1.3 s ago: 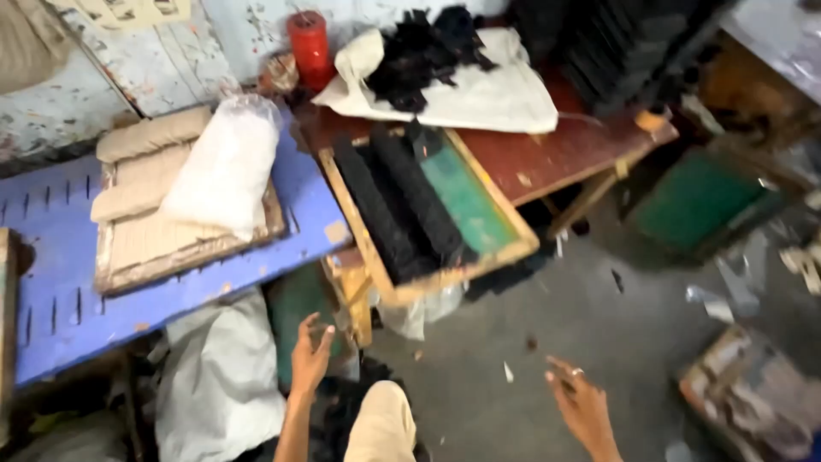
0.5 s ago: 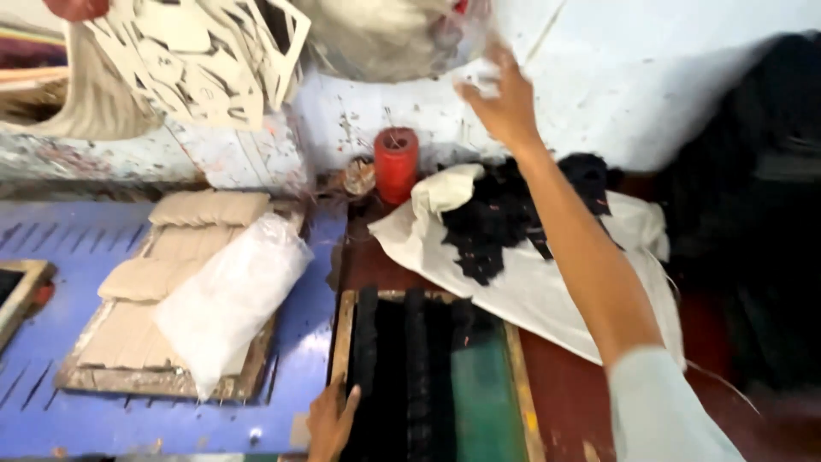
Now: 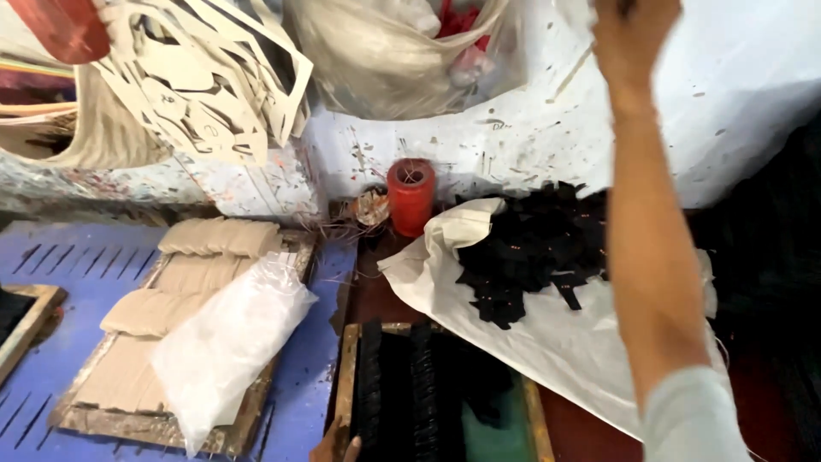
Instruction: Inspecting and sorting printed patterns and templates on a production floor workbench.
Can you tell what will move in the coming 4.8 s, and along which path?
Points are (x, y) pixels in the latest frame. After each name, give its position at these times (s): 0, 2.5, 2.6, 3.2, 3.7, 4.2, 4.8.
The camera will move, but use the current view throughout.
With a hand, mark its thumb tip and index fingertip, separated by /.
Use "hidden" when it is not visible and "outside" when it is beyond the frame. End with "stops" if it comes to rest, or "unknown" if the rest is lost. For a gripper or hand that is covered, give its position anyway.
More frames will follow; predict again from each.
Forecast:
crumpled white plastic bag: hidden outside (578, 57) (498, 297) (506, 297) stops
large translucent storage bag: (410, 54) (415, 53) (414, 56) (420, 65) (421, 73) (411, 68) (416, 65)
left hand: (358, 436)/(339, 411) (392, 91)/(396, 42) (389, 97)/(397, 67) (417, 112)/(407, 87) (410, 90)/(410, 85) (413, 101)/(415, 79) (422, 104)/(414, 72)
right hand: outside (576, 2)/outside (614, 81)/(625, 31) (507, 311)/(517, 303) (489, 125)/(483, 117) (419, 33)/(430, 27) (415, 25)/(427, 26)

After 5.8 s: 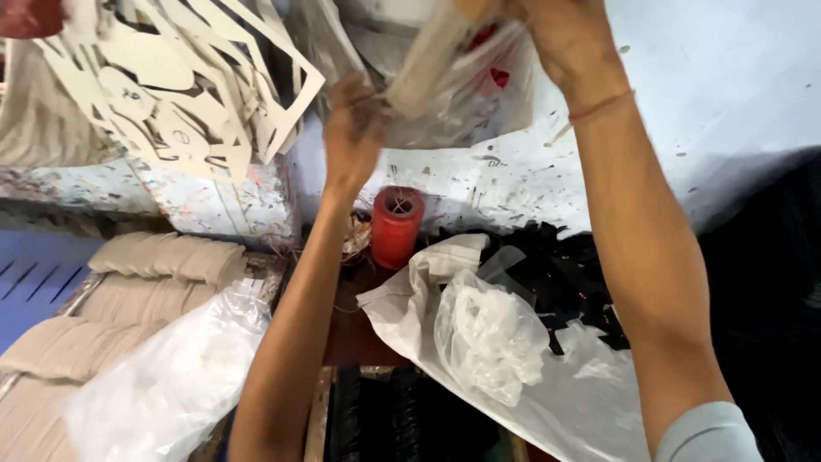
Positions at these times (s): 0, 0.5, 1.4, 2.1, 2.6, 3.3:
roll of translucent pattern sheets: hidden (332, 320) outside hidden hidden hidden
strip of brown tape: hidden (327, 306) outside hidden hidden hidden
large translucent storage bag: (417, 77) (386, 141) hidden hidden hidden hidden
left hand: (400, 127)/(374, 80) (360, 378)/(347, 316) outside unknown

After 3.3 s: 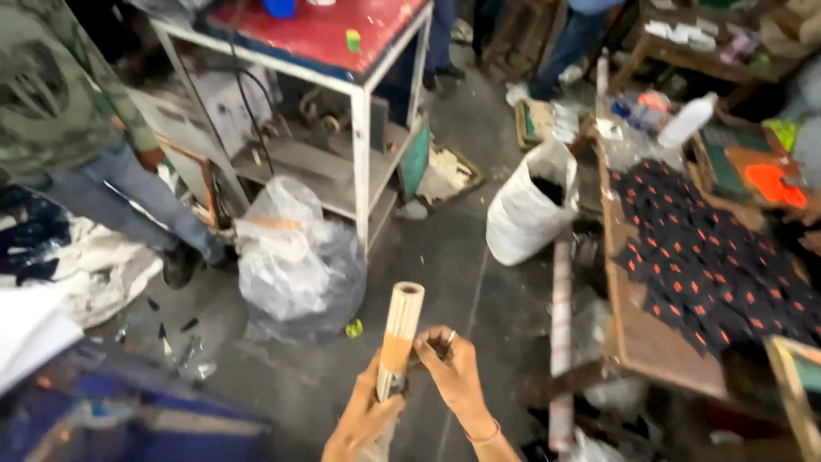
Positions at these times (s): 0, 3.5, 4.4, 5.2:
roll of translucent pattern sheets: (395, 359) (126, 125) outside outside
strip of brown tape: (395, 353) (106, 107) outside hidden
left hand: (401, 393)/(401, 344) (146, 179)/(124, 159) outside outside
right hand: (420, 343)/(418, 344) (112, 128)/(115, 123) outside outside

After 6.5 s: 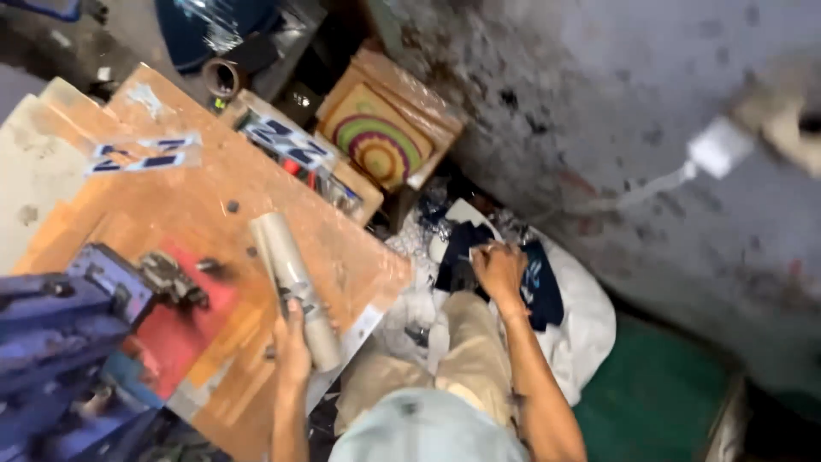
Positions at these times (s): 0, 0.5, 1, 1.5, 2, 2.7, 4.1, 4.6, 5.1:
roll of translucent pattern sheets: (295, 291) (284, 185) (178, 210) (193, 202) (196, 193) (232, 190) (246, 205) (241, 204) (248, 190)
left hand: (290, 303)/(315, 302) (277, 209)/(261, 196) (213, 240)/(203, 237) (227, 253)/(234, 252) (252, 230)/(250, 237) (279, 229)/(248, 259) (267, 150)/(272, 161) (262, 151)/(255, 172) (260, 151)/(262, 152)
right hand: (477, 243)/(479, 241) (290, 213)/(285, 166) (213, 229)/(150, 202) (178, 156)/(121, 131) (158, 159)/(148, 149) (197, 166)/(179, 180) (208, 185)/(189, 199) (205, 164)/(181, 182) (225, 122)/(196, 165)

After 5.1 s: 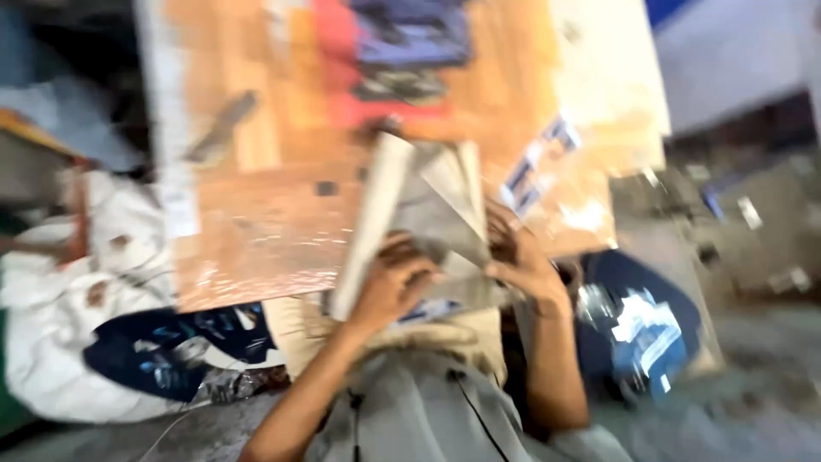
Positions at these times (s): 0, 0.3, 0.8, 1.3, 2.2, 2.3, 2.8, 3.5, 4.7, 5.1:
roll of translucent pattern sheets: (413, 228) (404, 224) (398, 209) (400, 206) (413, 214) (412, 214) (410, 212) (391, 201) (383, 205) (395, 198)
left hand: (437, 276)/(436, 275) (403, 256)/(397, 254) (352, 247)/(326, 229) (356, 248)/(321, 233) (437, 306)/(425, 240) (435, 311)/(420, 240) (407, 268)/(407, 256) (304, 241)/(248, 233) (347, 261)/(298, 252) (397, 265)/(389, 248)
right hand: (486, 272)/(480, 203) (469, 259)/(477, 200) (458, 247)/(485, 188) (470, 231)/(495, 186) (476, 232)/(478, 188) (478, 230)/(477, 188) (468, 233)/(490, 186) (474, 241)/(458, 207) (471, 242)/(458, 228) (457, 246)/(471, 184)

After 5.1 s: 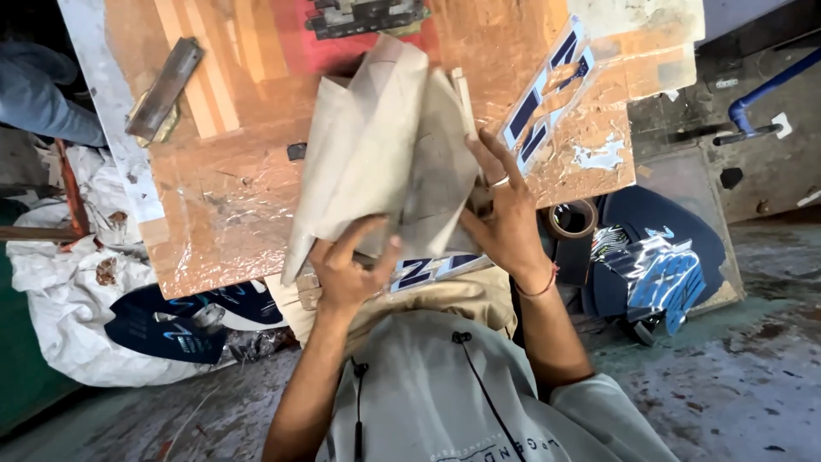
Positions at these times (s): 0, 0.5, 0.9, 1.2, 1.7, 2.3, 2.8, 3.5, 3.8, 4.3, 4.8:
roll of translucent pattern sheets: (382, 160) (382, 160) (383, 163) (379, 162) (376, 159) (388, 167) (400, 173) (376, 166) (386, 165) (402, 172) (407, 174)
left hand: (392, 236)/(381, 218) (342, 229)/(320, 214) (321, 213)/(229, 220) (320, 211)/(227, 222) (306, 212)/(213, 226) (323, 218)/(318, 183) (435, 294)/(411, 227) (291, 225)/(229, 216) (292, 227)/(226, 230) (423, 275)/(363, 197) (427, 264)/(408, 219)
right hand: (457, 209)/(470, 138) (458, 195)/(485, 136) (482, 189)/(499, 141) (483, 185)/(483, 174) (471, 201)/(474, 147) (476, 197)/(469, 167) (464, 190)/(468, 169) (473, 201)/(480, 149) (473, 199)/(491, 148) (477, 192)/(476, 161) (481, 182)/(477, 152)

